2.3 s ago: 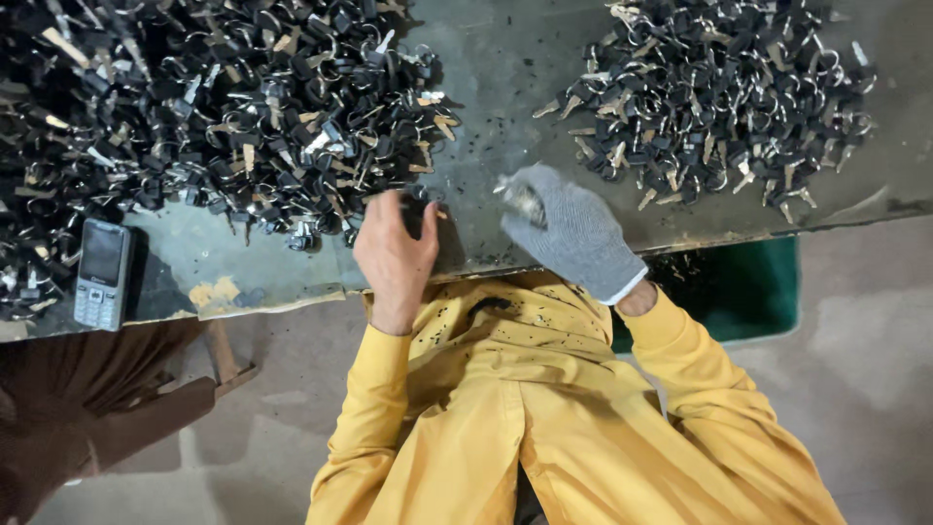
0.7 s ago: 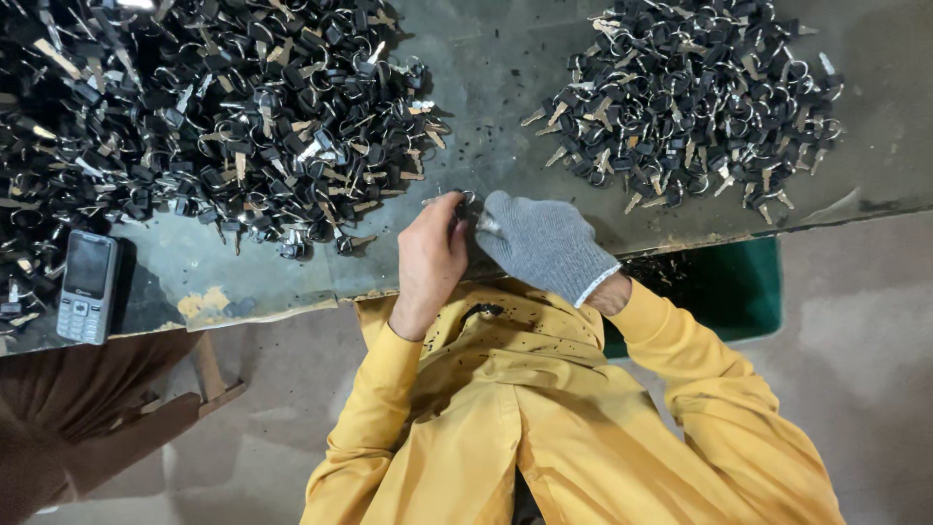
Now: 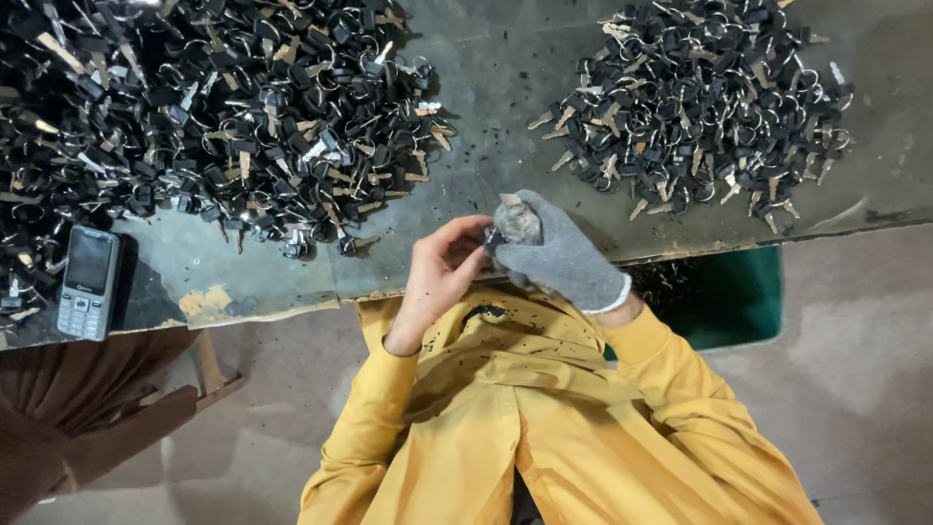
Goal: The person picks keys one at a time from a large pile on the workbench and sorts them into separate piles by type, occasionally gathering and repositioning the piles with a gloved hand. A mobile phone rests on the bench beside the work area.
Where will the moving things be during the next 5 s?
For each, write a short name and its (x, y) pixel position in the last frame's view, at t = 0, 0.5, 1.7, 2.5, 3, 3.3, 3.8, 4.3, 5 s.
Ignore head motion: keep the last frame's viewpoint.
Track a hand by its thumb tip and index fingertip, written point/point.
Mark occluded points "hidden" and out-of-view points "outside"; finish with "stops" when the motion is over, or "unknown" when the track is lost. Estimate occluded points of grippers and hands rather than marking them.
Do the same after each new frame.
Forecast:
small trimming blade with cloth-wrapped handle: (516, 220) (489, 232) (497, 236) (492, 234) (485, 243) (485, 240) (473, 224) (486, 239) (484, 236)
black-headed keys on a ring: (491, 239) (476, 209) (477, 211) (479, 213) (479, 216) (479, 217) (472, 211) (478, 212) (479, 214)
left hand: (483, 245)/(481, 220) (468, 235)/(463, 222) (465, 239)/(463, 224) (465, 246)/(467, 229) (467, 240)/(467, 218) (464, 242)/(472, 220) (457, 235)/(467, 207) (467, 236)/(468, 214) (464, 252)/(471, 217)
right hand: (503, 253)/(501, 210) (483, 238)/(499, 225) (492, 241)/(512, 229) (490, 234)/(505, 228) (487, 251)/(502, 234) (487, 249)/(501, 235) (470, 242)/(477, 235) (482, 242)/(500, 232) (492, 258)/(492, 246)

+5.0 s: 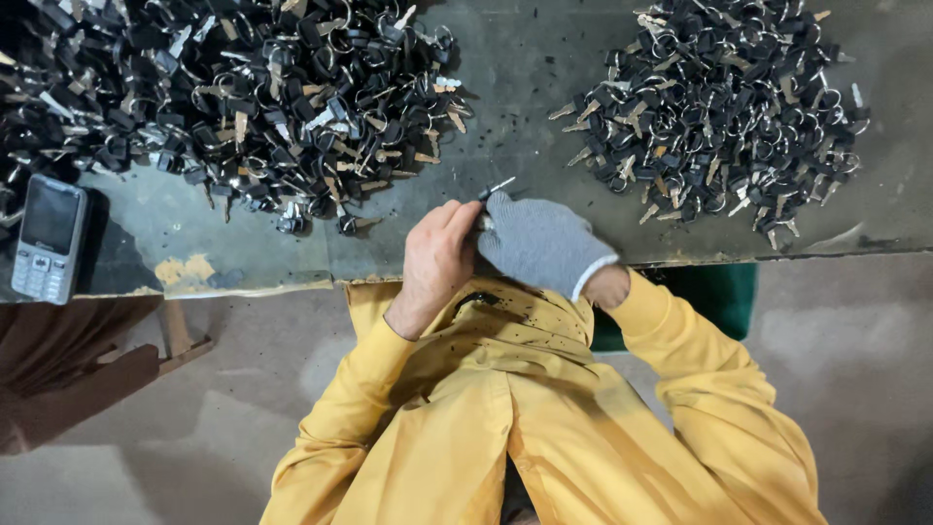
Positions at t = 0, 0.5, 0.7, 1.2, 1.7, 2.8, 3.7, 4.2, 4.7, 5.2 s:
small trimming blade with cloth-wrapped handle: (485, 223) (506, 229) (496, 231) (496, 222) (536, 200) outside (440, 46) outside (354, 16) outside
large pile of black-headed keys: (227, 95) (227, 95) (227, 95) (227, 95) (227, 95) (126, 76) (136, 75) (76, 52) (70, 51) (68, 52)
left hand: (464, 238)/(476, 204) (467, 223)/(469, 197) (466, 224)/(470, 200) (465, 221)/(474, 198) (365, 218)/(298, 183) (406, 229)/(296, 151) (462, 237)/(373, 147) (471, 229)/(382, 145) (464, 221)/(366, 138) (462, 223)/(362, 141)
right hand: (492, 247)/(493, 234) (494, 241)/(522, 225) (492, 234)/(512, 224) (493, 241)/(495, 229) (532, 199)/(536, 189) outside (443, 67)/(421, 27) outside (360, 59)/outside outside

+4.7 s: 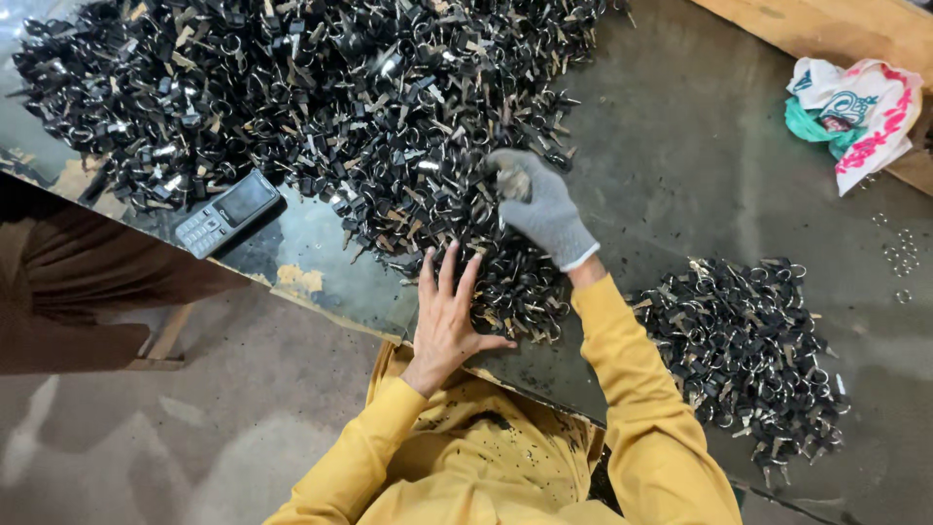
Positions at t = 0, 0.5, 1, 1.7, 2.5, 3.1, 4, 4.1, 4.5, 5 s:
small trimming blade with cloth-wrapped handle: (512, 181) (554, 158) (532, 177) (523, 144) (636, 295) (693, 279) (653, 323) (698, 324) (561, 374) (606, 371)
black-headed keys on a ring: hidden hidden hidden hidden hidden hidden (520, 317) (520, 316) (544, 355) (566, 360)
large pile of black-headed keys: (343, 124) (343, 124) (343, 125) (331, 121) (362, 139) (373, 171) stops
small pile of black-headed keys: (744, 357) (744, 357) (744, 357) (744, 357) (762, 353) (774, 350) (781, 348) (780, 348) (782, 362) (782, 362)
left hand: (511, 346)/(475, 252) (510, 347)/(474, 252) (509, 349)/(474, 255) (513, 347)/(475, 252) (500, 344)/(465, 256) (533, 359)/(527, 295) (516, 327)/(525, 309) (521, 323)/(527, 309) (538, 356)/(549, 352) (551, 369)/(551, 354)
right hand: (502, 205)/(491, 159) (540, 178)/(540, 123) (516, 193)/(512, 149) (495, 155)/(498, 105) (605, 300)/(623, 272) (670, 263)/(680, 254) (645, 309)/(634, 302) (674, 312)/(687, 302) (531, 387)/(551, 356) (587, 374)/(614, 362)

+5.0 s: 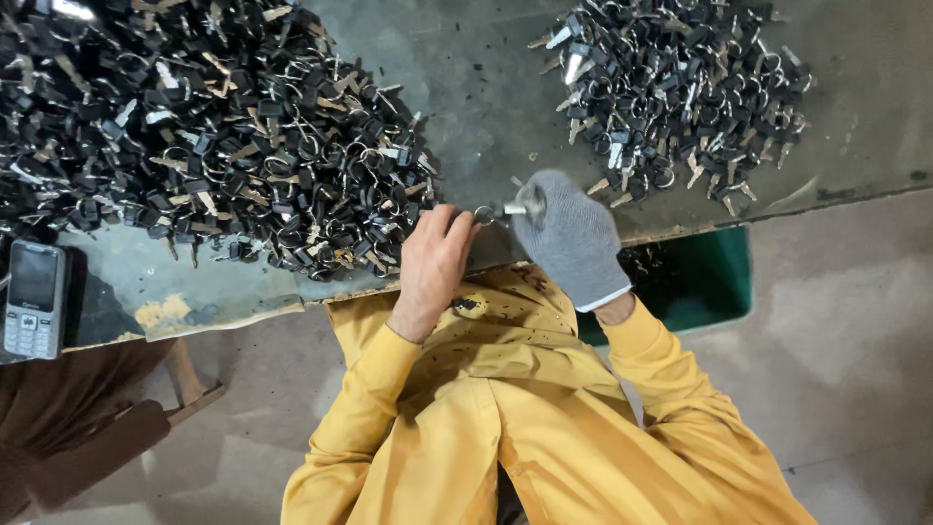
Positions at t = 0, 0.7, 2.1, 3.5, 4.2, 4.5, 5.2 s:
small trimming blade with cloth-wrapped handle: (529, 201) (482, 225) hidden (494, 224) (546, 196) (533, 203) (493, 233)
black-headed keys on a ring: hidden hidden hidden hidden (455, 223) (464, 216) (486, 210)
left hand: (477, 231)/(468, 218) (464, 240)/(465, 228) (467, 236)/(470, 213) (473, 239)/(474, 228) (467, 233)/(451, 209) (460, 234)/(463, 204) (467, 235)/(464, 220)
right hand: (513, 215)/(532, 187) (489, 230)/(502, 219) (487, 243)/(493, 228) (495, 228)/(507, 207) (533, 208)/(553, 180) (518, 220)/(528, 184) (487, 240)/(505, 225)

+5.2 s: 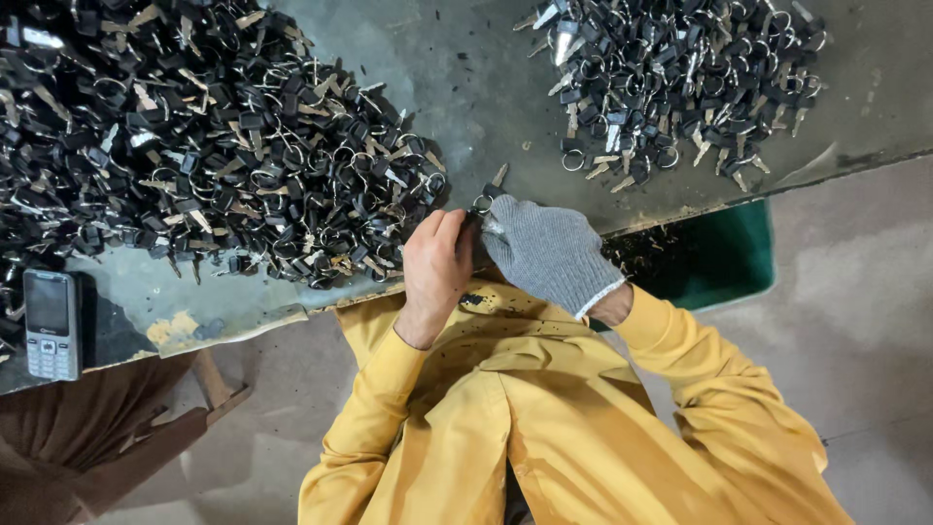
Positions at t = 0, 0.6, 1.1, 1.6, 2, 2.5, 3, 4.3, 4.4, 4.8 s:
small trimming blade with cloth-wrapped handle: (493, 226) (492, 226) (487, 215) (503, 236) (512, 221) (520, 206) (489, 221) (514, 213) stops
black-headed keys on a ring: (484, 203) (486, 202) (481, 200) (482, 218) (483, 223) (488, 208) (483, 206) hidden hidden hidden
left hand: (467, 229)/(463, 215) (466, 226)/(465, 216) (470, 230)/(470, 215) (478, 235)/(476, 205) (489, 239)/(484, 199) (476, 229)/(473, 216) (469, 240)/(472, 225) (469, 221)/(470, 203) (487, 230)/(486, 213) (489, 229)/(485, 217)
right hand: (487, 234)/(505, 218) (491, 232)/(509, 221) (491, 221)/(508, 208) (486, 247)/(499, 219) (498, 240)/(501, 223) (511, 219)/(530, 195) (490, 229)/(506, 217) (498, 232)/(508, 184) (495, 233)/(505, 187) (493, 234)/(505, 191)

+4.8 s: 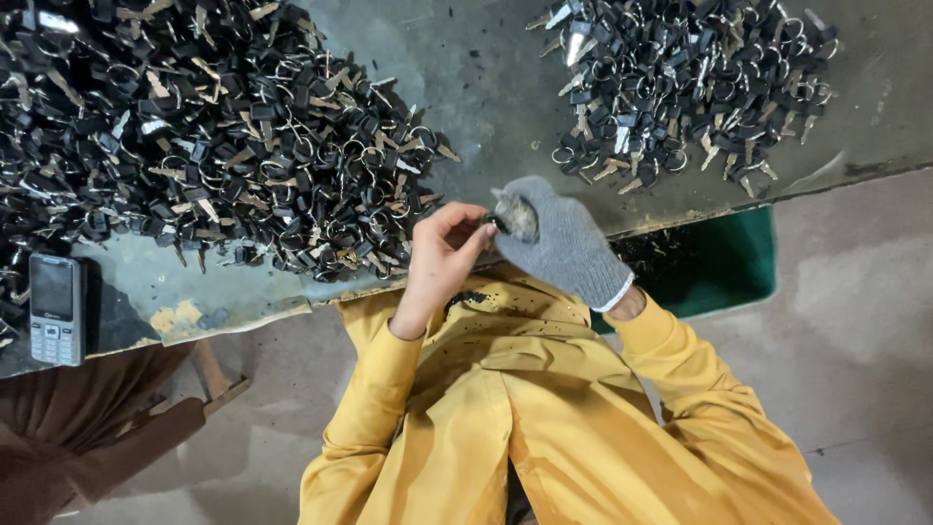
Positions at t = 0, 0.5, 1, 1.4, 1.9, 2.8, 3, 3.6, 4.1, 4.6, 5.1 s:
small trimming blade with cloth-wrapped handle: (515, 214) (496, 222) (491, 222) (504, 227) (494, 227) (493, 235) (488, 231) (483, 231) (487, 230) (481, 242) (499, 235)
black-headed keys on a ring: (494, 222) (478, 213) (477, 221) (482, 220) (482, 226) (479, 224) (477, 221) (475, 215) stops
left hand: (494, 228)/(490, 216) (467, 224)/(465, 207) (466, 231)/(463, 213) (468, 229)/(462, 211) (462, 247)/(466, 219) (461, 254)/(464, 224) (463, 254)/(466, 228) (462, 238)/(462, 222) (459, 243)/(463, 221) (468, 241)/(465, 220) (471, 241)/(468, 226)
right hand: (499, 233)/(512, 190) (494, 226)/(517, 213) (495, 231)/(511, 219) (496, 241)/(519, 228) (495, 235)/(511, 223) (485, 244)/(504, 230) (489, 238)/(510, 227) (492, 233)/(509, 225) (495, 236)/(507, 225) (490, 250)/(504, 235) (493, 243)/(514, 228)

